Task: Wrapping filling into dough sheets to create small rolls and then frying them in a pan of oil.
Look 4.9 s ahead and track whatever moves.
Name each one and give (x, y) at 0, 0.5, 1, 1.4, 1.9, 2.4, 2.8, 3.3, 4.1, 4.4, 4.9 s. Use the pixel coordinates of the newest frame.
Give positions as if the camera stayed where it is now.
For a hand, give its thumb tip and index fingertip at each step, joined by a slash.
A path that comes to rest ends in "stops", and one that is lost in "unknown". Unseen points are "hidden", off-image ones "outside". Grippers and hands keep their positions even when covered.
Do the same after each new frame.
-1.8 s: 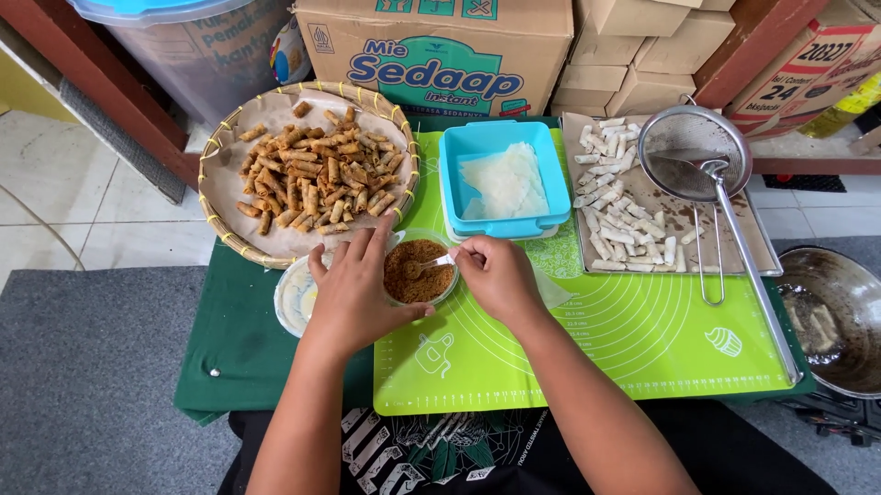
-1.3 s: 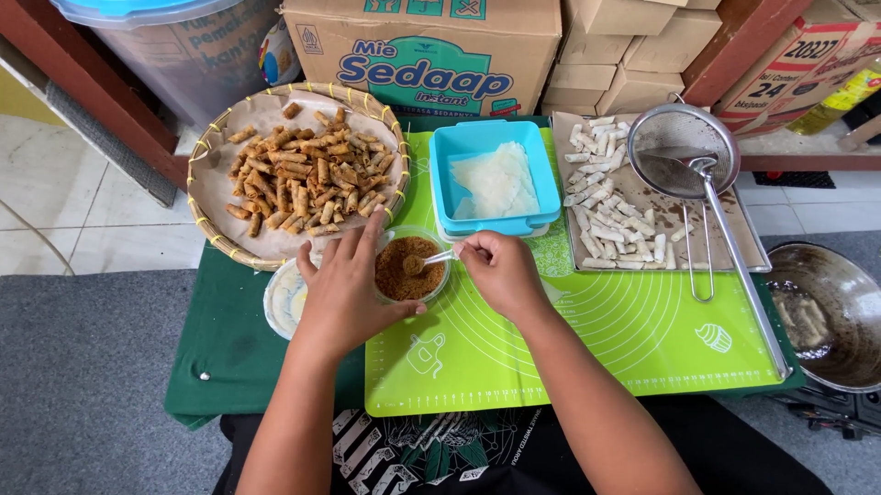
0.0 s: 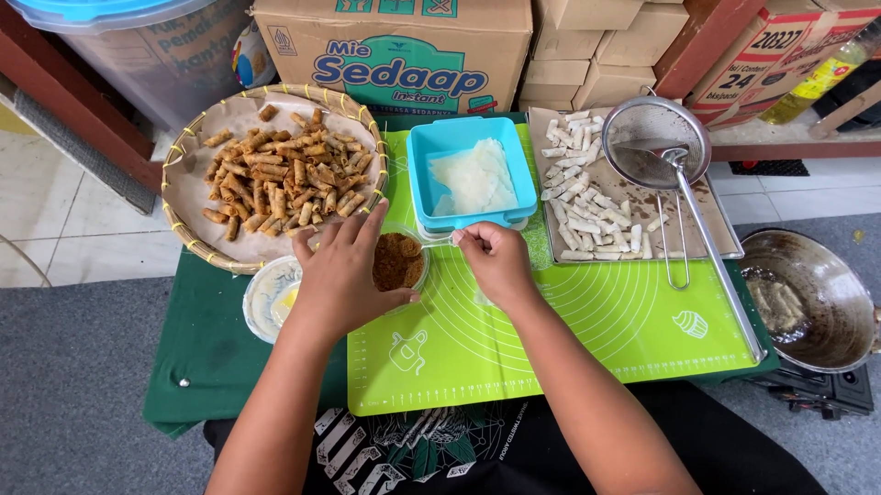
small clear plastic spoon: (440, 242) (452, 240) (538, 259) (535, 268) (535, 273) (539, 271) (540, 272) (541, 280) (539, 270) (540, 267) (538, 282)
small triangular dough sheet: (483, 296) (483, 296) (521, 286) (539, 276) (534, 274) (534, 274) (531, 275) (527, 275) (521, 277) stops
left hand: (408, 303)/(379, 204) (409, 302)/(379, 201) (485, 302)/(485, 280) (500, 299)/(490, 275) (497, 295)/(491, 276) (496, 295)/(494, 277) (499, 304)/(496, 280) (498, 303)/(491, 277) (497, 300)/(489, 277) (496, 299)/(486, 273) (492, 298)/(482, 272)
right hand: (459, 236)/(455, 247) (469, 237)/(464, 246) (568, 257)/(561, 261) (564, 267)/(560, 267) (560, 269)/(556, 273) (566, 266)/(561, 271) (567, 269)/(565, 274) (567, 272)/(563, 276) (571, 270)/(560, 268) (567, 272)/(560, 267) (560, 279)/(556, 277)

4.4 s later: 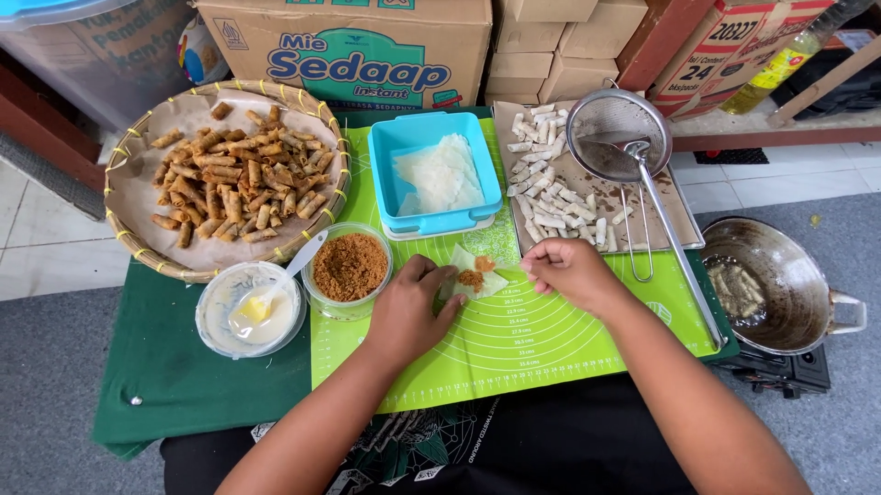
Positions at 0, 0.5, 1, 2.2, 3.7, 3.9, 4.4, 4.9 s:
plastic bowl of white paste: (251, 309) (251, 309) (251, 309) (251, 309) (255, 286) (295, 270) (365, 246) (385, 248)
yellow-tipped pastry brush: (281, 279) (281, 279) (281, 279) (281, 279) (286, 257) (302, 241) (425, 193) (463, 176)
left hand: (459, 299)/(450, 272) (455, 297)/(446, 271) (454, 297)/(447, 270) (464, 294)/(463, 277) (281, 333)/(177, 234) (319, 318)/(239, 211) (379, 290)/(317, 178) (402, 289)/(349, 179)
right hand: (532, 269)/(525, 263) (524, 276)/(521, 274) (529, 268)/(525, 264) (529, 250)/(525, 245) (299, 245)/(288, 218) (298, 229)/(282, 216) (445, 170)/(427, 164) (489, 147)/(472, 148)

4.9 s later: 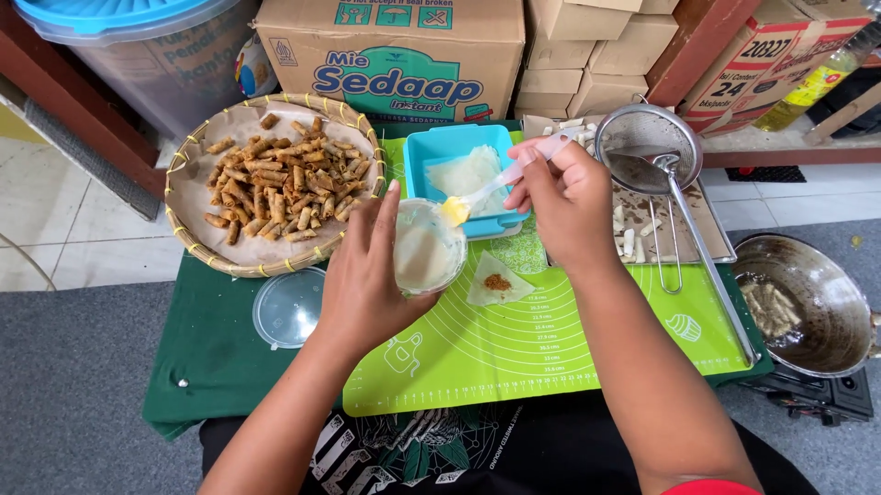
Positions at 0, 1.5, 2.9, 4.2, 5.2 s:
plastic bowl of white paste: (423, 247) (339, 264) (290, 300) stops
yellow-tipped pastry brush: (500, 180) (527, 213) (545, 229) (544, 232) (535, 241)
left hand: (438, 286)/(395, 180) (359, 308)/(290, 203) (474, 297)/(476, 274) stops
right hand: (526, 152)/(510, 153) (567, 181)/(545, 179) (575, 207)/(561, 193) (575, 216)/(561, 204) (566, 220)/(553, 210)

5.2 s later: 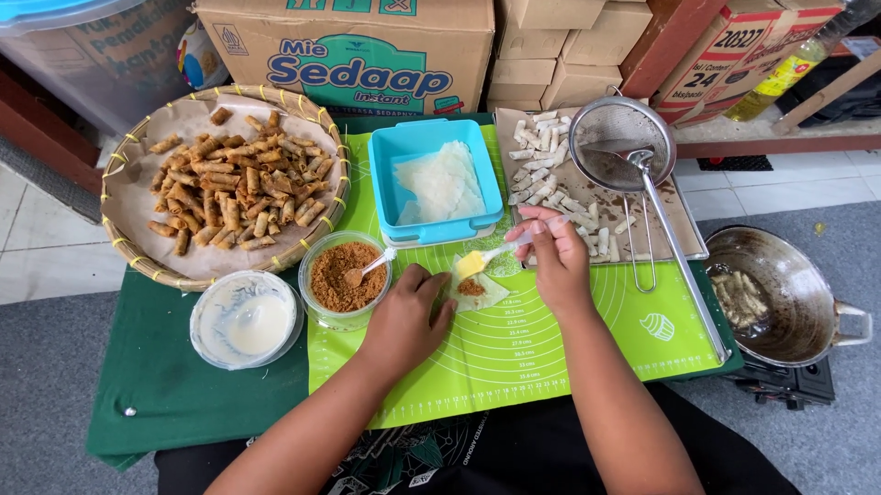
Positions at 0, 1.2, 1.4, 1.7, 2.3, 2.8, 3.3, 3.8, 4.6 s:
yellow-tipped pastry brush: (508, 246) (522, 242) (521, 242) (540, 237) (534, 220) (313, 258) (284, 280) stops
left hand: (448, 303)/(443, 278) (447, 304)/(443, 278) (448, 305)/(442, 279) (447, 303)/(443, 280) (411, 322)/(406, 273) (275, 366)/(201, 261) (268, 339)/(207, 271) (449, 328)/(432, 310) (455, 295)/(452, 290)
right hand: (539, 225)/(526, 214) (557, 224)/(541, 212) (555, 223)/(539, 211) (585, 217)/(569, 203) (581, 207)/(566, 189) (325, 236)/(307, 229) (390, 230)/(370, 201) (500, 287)/(502, 289) (496, 284)/(500, 282)

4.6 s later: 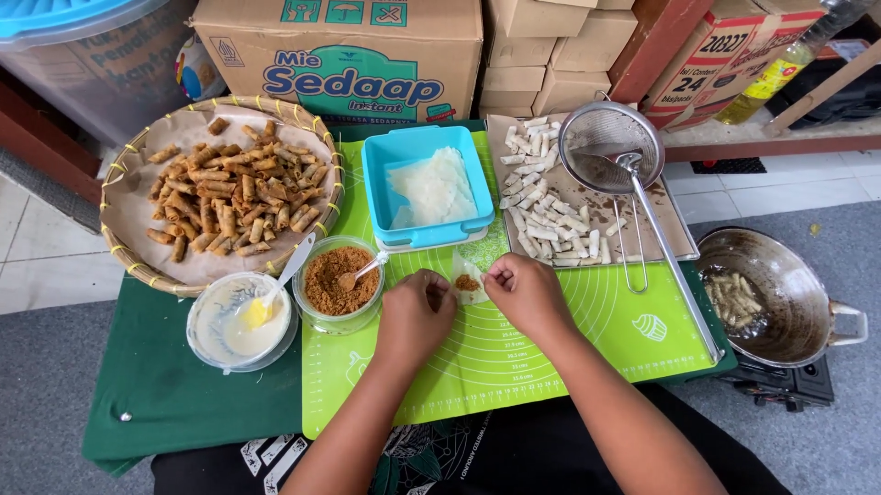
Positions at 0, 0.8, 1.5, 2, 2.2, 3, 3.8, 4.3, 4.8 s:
left hand: (446, 297)/(444, 292) (446, 294)/(446, 281) (446, 288)/(447, 275) (461, 292)/(459, 285) (462, 287)/(462, 286) (463, 294)/(460, 286) (456, 304)/(459, 290) (459, 292)/(457, 289) (459, 291)/(451, 293)
right hand: (487, 285)/(491, 284) (477, 281)/(470, 274) (474, 285)/(466, 281) (477, 288)/(470, 280) (476, 286)/(470, 280) (481, 288)/(468, 284) (477, 292)/(476, 292) (481, 296)/(482, 288) (482, 286)/(483, 289)

